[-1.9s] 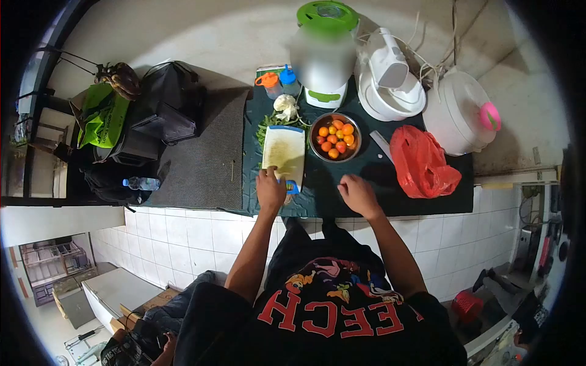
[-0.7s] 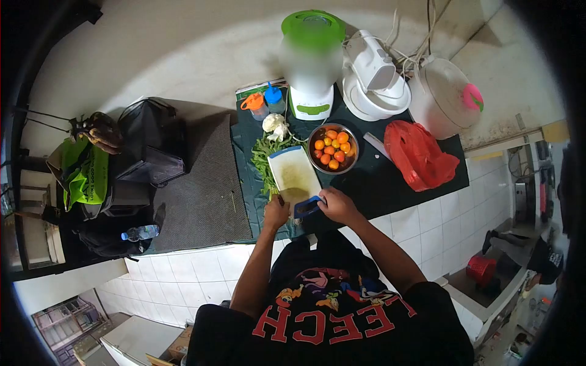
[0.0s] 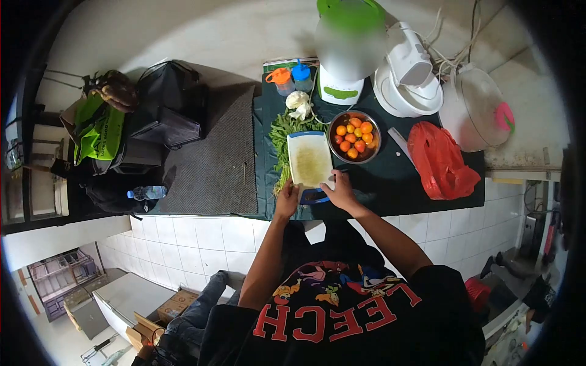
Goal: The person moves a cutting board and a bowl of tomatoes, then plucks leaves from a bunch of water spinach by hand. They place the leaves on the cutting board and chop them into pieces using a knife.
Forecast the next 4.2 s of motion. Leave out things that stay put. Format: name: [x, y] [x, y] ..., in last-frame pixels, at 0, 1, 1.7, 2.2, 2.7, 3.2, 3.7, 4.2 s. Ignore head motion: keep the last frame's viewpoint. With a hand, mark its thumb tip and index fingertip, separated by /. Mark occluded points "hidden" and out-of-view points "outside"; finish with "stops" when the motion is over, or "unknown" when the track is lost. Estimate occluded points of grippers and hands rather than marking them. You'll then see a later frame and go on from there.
white cutting board with blue handle: [310, 166] [353, 202] [353, 192] stops
steel bowl: [353, 136] [353, 136] [353, 136] [353, 136] [353, 136] [353, 136] [353, 133] [392, 147]
red plastic bag: [440, 162] [440, 162] [443, 161] [434, 147] [466, 167] stops
left hand: [296, 183]/[294, 174] [308, 186]/[308, 184] [330, 177]/[321, 168] [387, 166]/[379, 160] [456, 182]/[449, 153] [402, 157]/[400, 155] [341, 143]/[328, 133] [378, 153]/[368, 140]
right hand: [322, 181]/[333, 169] [370, 196]/[372, 202] [427, 174]/[452, 179] [443, 151]/[452, 150] [476, 169]/[478, 166] [448, 170]/[464, 168] [360, 144]/[362, 123] [384, 161]/[392, 132]

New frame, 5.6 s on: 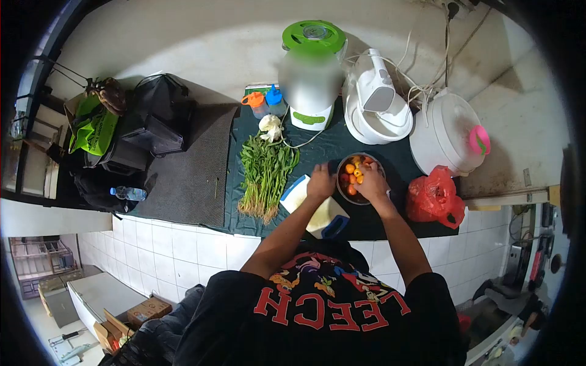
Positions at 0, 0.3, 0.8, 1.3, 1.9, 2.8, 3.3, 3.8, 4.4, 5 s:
handful of small tomatoes: [360, 171] [358, 173] [356, 173] [353, 173] [353, 174] [328, 155] [281, 133] [279, 122] [279, 122] [285, 125]
left hand: [335, 174]/[323, 161] [307, 132]/[284, 118] [311, 123]/[289, 106] [317, 128]/[288, 104] [312, 127]/[291, 105] [255, 108]/[236, 102] [263, 100]/[254, 92] [275, 102]/[274, 97] [269, 117]/[267, 105] [284, 134]/[283, 126]
right hand: [356, 181]/[361, 163] [353, 181]/[359, 166] [350, 181]/[359, 166] [347, 179]/[356, 164] [346, 179]/[357, 166] [319, 156]/[326, 141] [272, 120]/[282, 116] [269, 107]/[283, 105] [275, 117]/[280, 115] [296, 135]/[297, 129]

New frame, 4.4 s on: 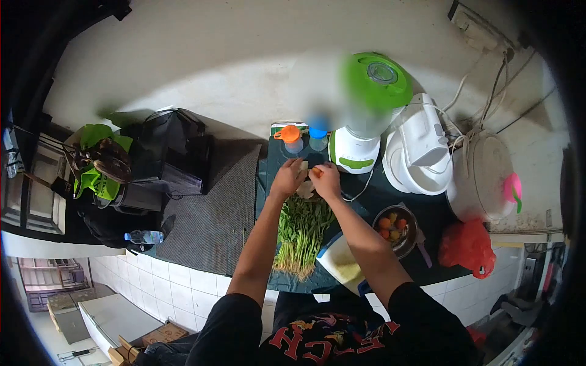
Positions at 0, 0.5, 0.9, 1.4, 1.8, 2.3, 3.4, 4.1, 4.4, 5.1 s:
white cutting board with blue handle: [346, 264] [346, 264] [346, 264] [346, 264] [346, 264] [346, 264] [354, 260] [349, 256] [354, 257] [369, 248]
steel bowl: [394, 231] [394, 231] [394, 231] [394, 231] [394, 231] [394, 231] [397, 230] [434, 217] stops
knife with purple handle: [422, 245] [422, 245] [422, 245] [422, 245] [422, 245] [422, 245] [422, 245] [422, 245] [422, 238] [409, 239]
handful of small tomatoes: [393, 227] [393, 227] [390, 224] [386, 221] [390, 226] [330, 182] [339, 182] stops
left hand: [306, 170]/[302, 155] [326, 196]/[325, 187] [394, 240]/[396, 219] [389, 233]/[392, 214] [398, 233]/[398, 221] [330, 157]/[322, 153] [349, 247]/[349, 237] [356, 279]/[382, 263] [360, 285]/[385, 265] [319, 258]/[317, 253]
right hand: [312, 168]/[316, 164] [342, 199]/[342, 191] [396, 231]/[396, 214] [396, 230]/[397, 210] [391, 229]/[396, 212] [333, 191]/[340, 173] [417, 220]/[429, 211] [439, 231]/[434, 236] [432, 243]/[434, 241] [411, 258]/[417, 250]

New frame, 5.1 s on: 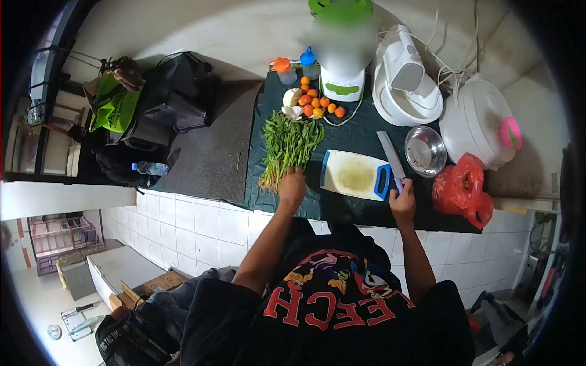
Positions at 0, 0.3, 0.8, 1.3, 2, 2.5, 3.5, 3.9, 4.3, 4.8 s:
water spinach sprig: hidden hidden hidden hidden [338, 139] [366, 113] [374, 129] [372, 135] [367, 136] [365, 138]
left hand: [302, 174]/[300, 169] [299, 173]/[297, 167] [306, 174]/[305, 167] [299, 181]/[300, 172] [296, 177]/[298, 173] [294, 176]/[288, 173] [313, 165]/[310, 159] [308, 160]/[314, 150] [317, 145]/[321, 134] [307, 121]/[306, 122]
right hand: [397, 187]/[404, 179] [397, 184]/[403, 174] [338, 177]/[338, 176] [310, 180]/[316, 176] [352, 154]/[352, 156] [379, 137]/[380, 129] [389, 154]/[387, 149] [386, 166]/[381, 164] [380, 167]/[374, 167] [379, 167]/[373, 167]

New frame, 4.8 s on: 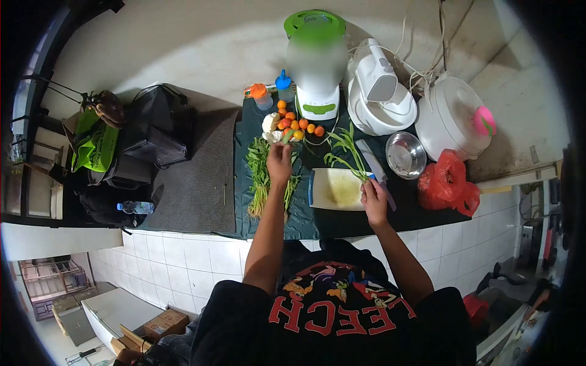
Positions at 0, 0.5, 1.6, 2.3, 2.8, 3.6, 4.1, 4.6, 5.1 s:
water spinach sprig: [349, 154] [292, 160] [324, 136] [328, 166] [334, 174] [332, 179] [318, 178] [322, 181] [330, 185]
left hand: [291, 144]/[289, 146] [270, 158]/[272, 161] [302, 181]/[299, 182] [320, 172]/[325, 169] [330, 184]/[331, 183] [327, 187]/[324, 185] [319, 186]/[319, 186] [325, 189]/[326, 189] [335, 194]/[337, 193]
right hand: [366, 179]/[360, 180] [304, 180]/[304, 179] [332, 144]/[328, 142] [329, 178]/[330, 173] [335, 188]/[336, 184] [331, 194]/[332, 194] [349, 167]/[348, 169] [343, 164]/[347, 166] [340, 191]/[338, 190]

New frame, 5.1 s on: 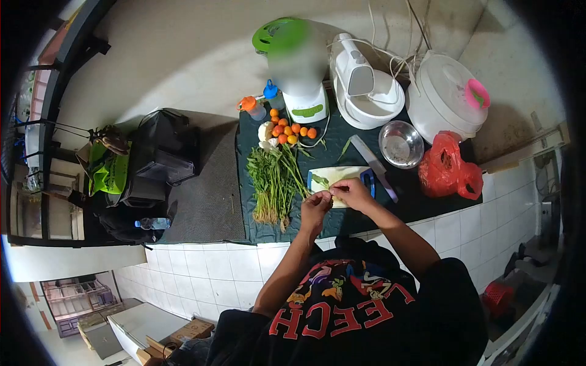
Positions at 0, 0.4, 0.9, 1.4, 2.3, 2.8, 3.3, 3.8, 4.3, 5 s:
water spinach sprig: [322, 184] [323, 182] [318, 185] [312, 180] [324, 179] [323, 180] [320, 180] [315, 173] [320, 182] [317, 199]
left hand: [327, 192]/[330, 191] [327, 189]/[329, 191] [321, 192]/[325, 194] [313, 189]/[316, 192] [321, 190]/[323, 191] [321, 193]/[324, 193] [319, 186]/[323, 188] [313, 180]/[318, 181] [318, 187]/[320, 189] [315, 194]/[317, 194]
right hand: [332, 188]/[331, 188] [331, 190]/[332, 188] [326, 195]/[330, 192] [326, 175]/[329, 180] [325, 186]/[325, 185] [323, 190]/[326, 190] [337, 171]/[339, 169] [350, 146]/[354, 146] [327, 186]/[319, 182] [335, 167]/[335, 165]

